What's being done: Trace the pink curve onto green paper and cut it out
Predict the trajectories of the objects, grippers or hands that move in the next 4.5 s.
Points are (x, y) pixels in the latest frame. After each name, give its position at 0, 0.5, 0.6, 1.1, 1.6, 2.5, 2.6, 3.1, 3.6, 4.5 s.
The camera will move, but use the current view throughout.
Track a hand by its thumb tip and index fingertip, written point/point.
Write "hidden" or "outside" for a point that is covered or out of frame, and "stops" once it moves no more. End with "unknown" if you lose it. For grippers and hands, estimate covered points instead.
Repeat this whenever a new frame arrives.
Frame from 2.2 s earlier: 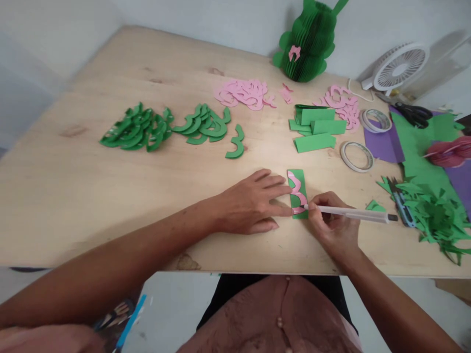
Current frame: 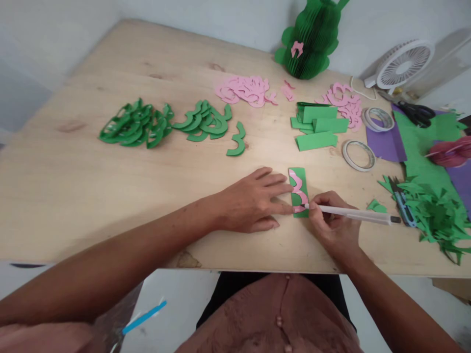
white pen: (352, 213) (350, 213) (350, 213) (349, 212) (347, 213) (344, 214) (343, 213) (341, 212) (350, 207) (353, 203)
left hand: (278, 224)/(295, 214) (279, 224)/(295, 214) (278, 224)/(295, 214) (279, 224)/(296, 213) (279, 223)/(296, 213) (277, 224)/(296, 213) (278, 223)/(297, 213) (278, 223)/(297, 214) (279, 225)/(296, 215) (279, 198)/(289, 195)
right hand: (311, 204)/(312, 211) (308, 204)/(310, 210) (308, 205)/(310, 210) (307, 205)/(308, 211) (305, 206)/(307, 211) (302, 206)/(304, 211) (302, 206)/(304, 211) (302, 207)/(303, 211) (311, 200)/(310, 203) (329, 187)/(320, 182)

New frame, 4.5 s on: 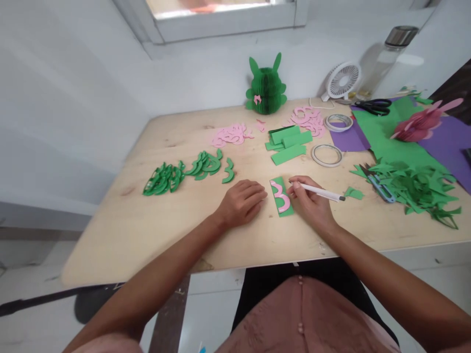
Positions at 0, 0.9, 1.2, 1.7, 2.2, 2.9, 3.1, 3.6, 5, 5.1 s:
white pen: (319, 191) (319, 193) (320, 194) (319, 194) (314, 197) (298, 209) (299, 200) (299, 194) stops
green paper strip: (281, 196) (278, 199) (279, 205) (272, 205) (265, 204) (265, 185) (267, 178) (274, 171) (278, 183) (277, 184)
pink curved paper template: (280, 195) (280, 203) (279, 205) (272, 201) (263, 201) (261, 188) (263, 181) (271, 174) (277, 187) (276, 186)
left hand: (261, 203)/(269, 199) (276, 209)/(281, 202) (277, 215)/(286, 203) (272, 211)/(275, 202) (258, 209)/(259, 203) (271, 193)/(265, 189) (276, 184)/(270, 182) (282, 174)/(277, 173) (291, 178)/(282, 184) (290, 179)/(282, 183)
right hand: (294, 184)/(289, 182) (301, 185)/(293, 181) (302, 185)/(295, 180) (302, 186)/(295, 182) (299, 190)/(292, 184) (299, 197)/(286, 191) (302, 190)/(290, 184) (302, 179)/(290, 175) (363, 182)/(359, 182) (377, 188)/(378, 187)

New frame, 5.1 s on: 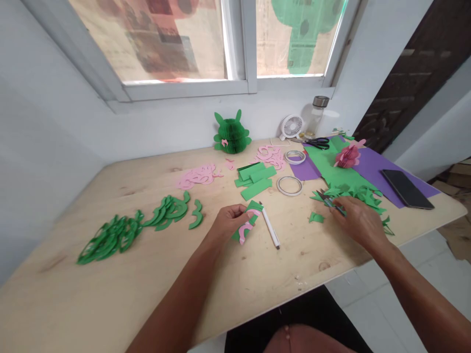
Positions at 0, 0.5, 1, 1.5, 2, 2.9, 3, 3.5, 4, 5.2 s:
green paper strip: (247, 221) (246, 221) (241, 225) (238, 223) (237, 219) (241, 216) stops
pink curved paper template: (247, 224) (246, 225) (242, 224) (240, 220) (239, 218) (241, 219) stops
blue-handled thread snips: (333, 204) (331, 202) (336, 193) (300, 200) (274, 202) (264, 204) stops
left hand: (257, 214)/(252, 219) (256, 215)/(250, 220) (253, 211)/(247, 216) (247, 208)/(246, 210) (244, 204)/(246, 208) (249, 206)/(252, 211) stops
right hand: (332, 208)/(334, 207) (340, 210)/(337, 206) (344, 201)/(342, 193) (293, 199)/(290, 195) (265, 193)/(259, 204) (261, 203)/(262, 217) (260, 203)/(262, 217) (258, 204)/(262, 218) stops

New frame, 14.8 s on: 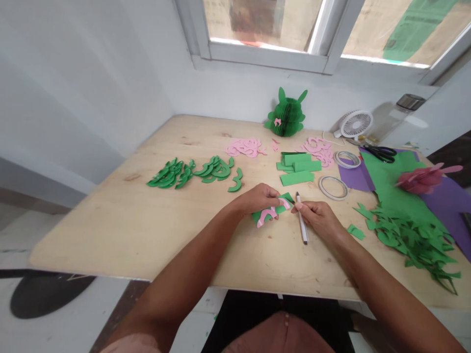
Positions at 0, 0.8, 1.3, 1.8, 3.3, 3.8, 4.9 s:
green paper strip: (272, 207) (272, 207) (271, 208) (271, 208) (277, 203) (290, 185) (280, 188)
pink curved paper template: (271, 211) (270, 212) (269, 212) (268, 213) (275, 213) (292, 217) (292, 217)
blue-handled thread snips: (294, 204) (293, 205) (293, 205) (293, 205) (298, 201) (310, 191) (300, 195)
left hand: (288, 205)/(281, 212) (286, 207)/(281, 212) (284, 207)/(281, 214) (284, 208)/(281, 214) (289, 210)/(285, 211) (269, 173)/(270, 186) (295, 191)/(287, 188)
right hand: (295, 205)/(291, 216) (295, 206)/(291, 217) (295, 208)/(292, 218) (295, 208)/(292, 219) (298, 202)/(294, 215) (313, 189)/(302, 203) (304, 195)/(293, 208)

